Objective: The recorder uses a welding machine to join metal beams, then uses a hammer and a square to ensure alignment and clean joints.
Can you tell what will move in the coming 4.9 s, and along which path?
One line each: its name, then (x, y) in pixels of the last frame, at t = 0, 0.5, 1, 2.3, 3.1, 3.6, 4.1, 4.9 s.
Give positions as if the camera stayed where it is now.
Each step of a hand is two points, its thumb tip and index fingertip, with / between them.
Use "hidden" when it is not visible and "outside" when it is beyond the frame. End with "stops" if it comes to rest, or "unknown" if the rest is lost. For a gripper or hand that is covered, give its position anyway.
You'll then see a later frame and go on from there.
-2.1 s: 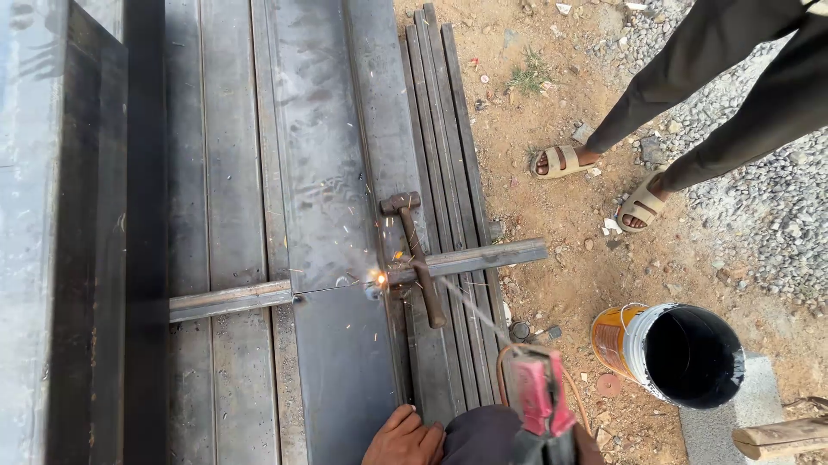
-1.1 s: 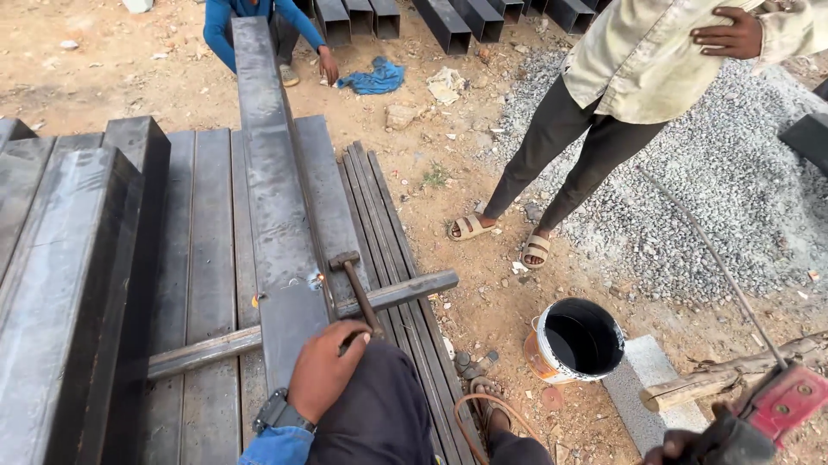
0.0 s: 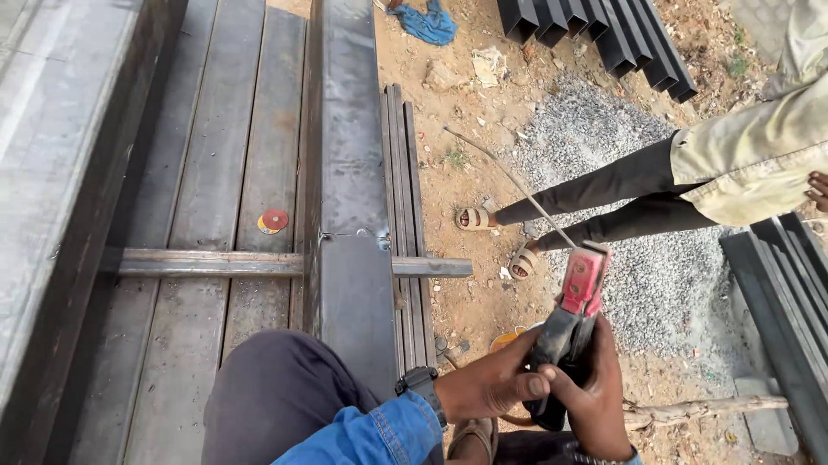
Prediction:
red and black welding electrode holder with rod: (573, 320) (586, 290) (460, 297) (446, 286) stops
left hand: (537, 373)/(574, 326) (515, 357)/(517, 303) (461, 283)/(482, 254) (453, 298)/(463, 299) unknown
right hand: (549, 363)/(590, 306) (581, 326)/(590, 271) (475, 327)/(479, 283) (453, 342)/(462, 276) (453, 336)/(460, 273) (452, 335)/(459, 272) (451, 338)/(457, 275) (460, 346)/(464, 277)

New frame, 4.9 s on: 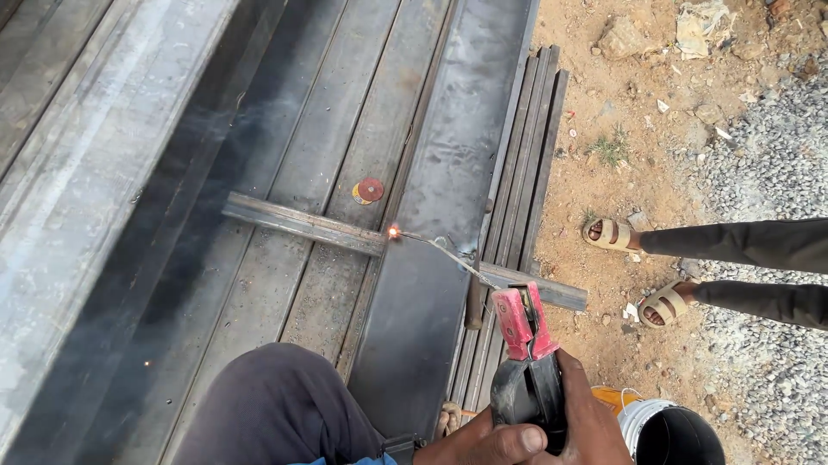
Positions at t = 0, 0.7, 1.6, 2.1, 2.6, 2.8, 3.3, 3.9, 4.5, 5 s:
left hand: (527, 423)/(552, 392) (529, 423)/(556, 385) (527, 409)/(553, 381) (526, 415)/(559, 383) (526, 413)/(556, 382) stops
right hand: (523, 437)/(562, 343) (517, 435)/(550, 341) (520, 436)/(551, 337) (516, 429)/(555, 340) (520, 439)/(558, 340) (516, 433)/(554, 338) (515, 426)/(553, 337) (518, 432)/(555, 336) (509, 421)/(547, 333) (515, 428)/(553, 337)

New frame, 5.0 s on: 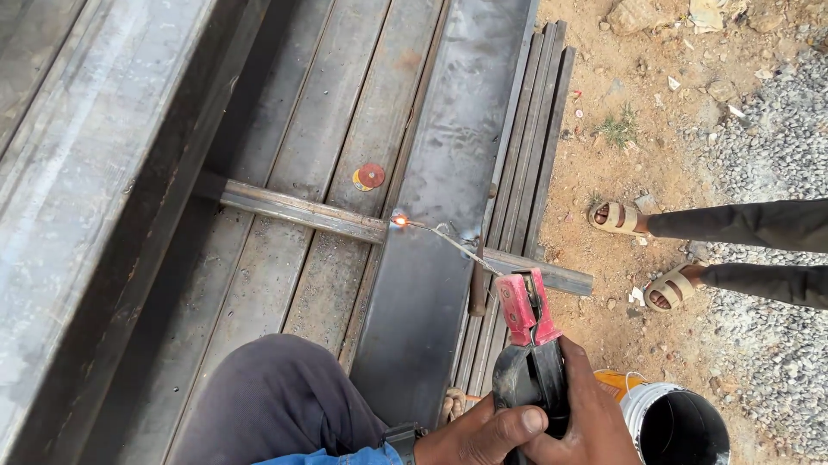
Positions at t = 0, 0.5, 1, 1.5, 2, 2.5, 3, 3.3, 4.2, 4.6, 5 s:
left hand: (531, 407)/(557, 378) (534, 409)/(564, 382) (535, 406)/(557, 379) (532, 406)/(562, 384) (533, 404)/(568, 389) (536, 412)/(562, 381) (529, 400)/(554, 368) (530, 402)/(564, 385) (531, 402)/(562, 391) (535, 401)/(563, 395) (534, 401)/(562, 381)
right hand: (521, 423)/(560, 329) (517, 415)/(556, 328) (528, 427)/(564, 331) (515, 413)/(554, 326) (513, 414)/(552, 328) (515, 416)/(555, 327) (515, 418)/(559, 330) (513, 412)/(555, 328) (511, 412)/(555, 328) (516, 407)/(553, 328) (515, 415)/(560, 329)

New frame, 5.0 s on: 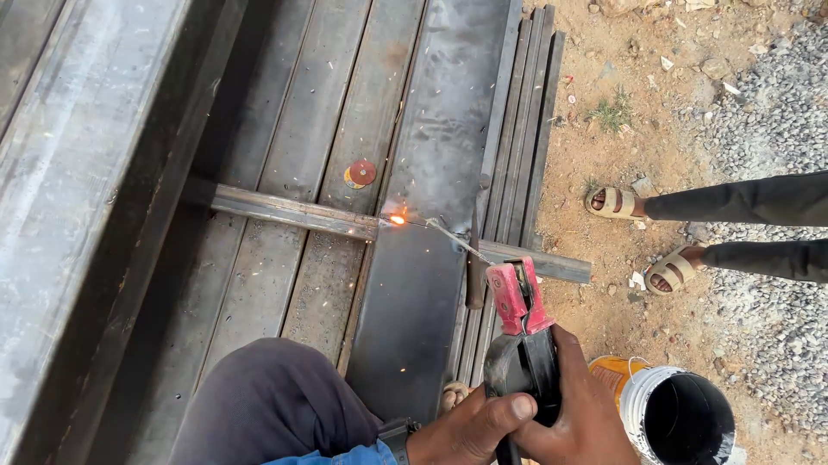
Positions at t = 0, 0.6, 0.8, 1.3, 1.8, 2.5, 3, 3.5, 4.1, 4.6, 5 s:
left hand: (523, 395)/(555, 372) (525, 392)/(549, 370) (523, 393)/(547, 371) (525, 394)/(554, 373) (524, 390)/(552, 379) (520, 389)/(550, 383) (521, 392)/(549, 372) (517, 384)/(547, 374) (526, 397)/(547, 384) stops
right hand: (510, 408)/(553, 318) (502, 401)/(545, 317) (500, 400)/(545, 318) (505, 403)/(550, 315) (501, 399)/(546, 318) (499, 399)/(542, 317) (505, 405)/(552, 320) (497, 396)/(544, 316) stops

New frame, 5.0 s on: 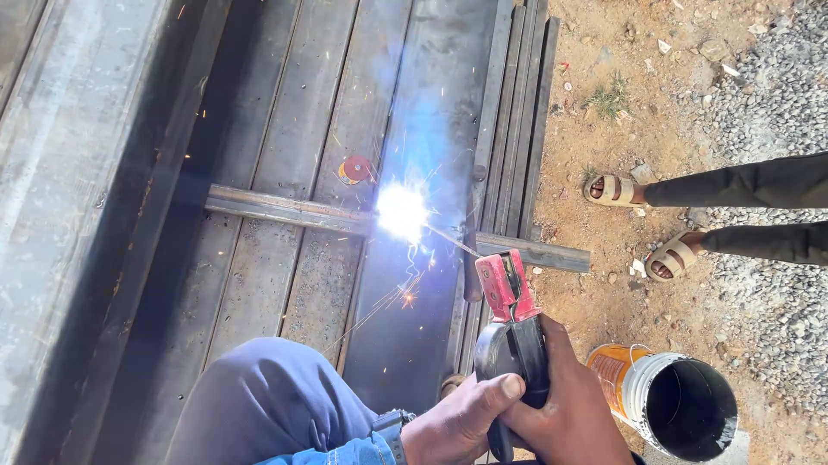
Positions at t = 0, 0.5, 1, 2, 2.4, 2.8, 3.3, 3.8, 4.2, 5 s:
left hand: (510, 377)/(536, 372) (509, 376)/(542, 374) (508, 378)/(539, 367) (507, 377)/(537, 396) (507, 374)/(544, 378) (512, 375)/(547, 374) (510, 375)/(547, 379) (513, 372)/(545, 361) stops

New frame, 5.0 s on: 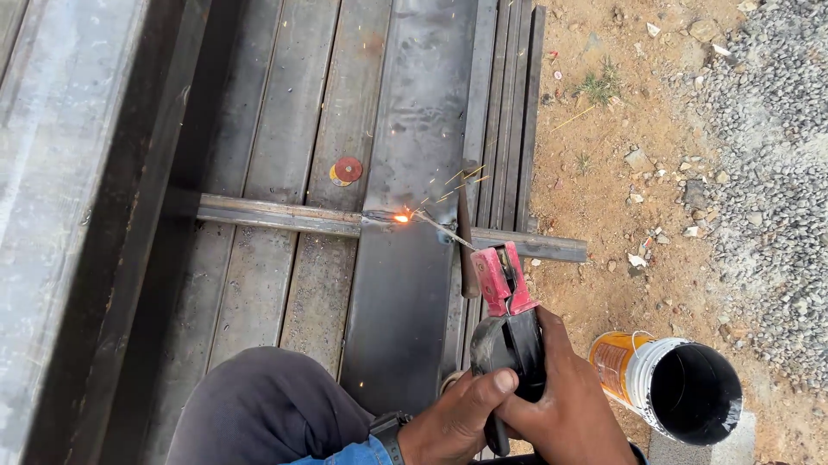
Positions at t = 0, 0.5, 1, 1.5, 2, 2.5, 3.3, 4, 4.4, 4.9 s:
left hand: (502, 368)/(539, 362) (499, 367)/(539, 374) (495, 365)/(537, 379) (502, 365)/(534, 376) (502, 367)/(538, 372) (498, 370)/(540, 374) (497, 366)/(537, 374) (498, 363)/(538, 375) (499, 362)/(541, 366) (505, 364)/(541, 367)

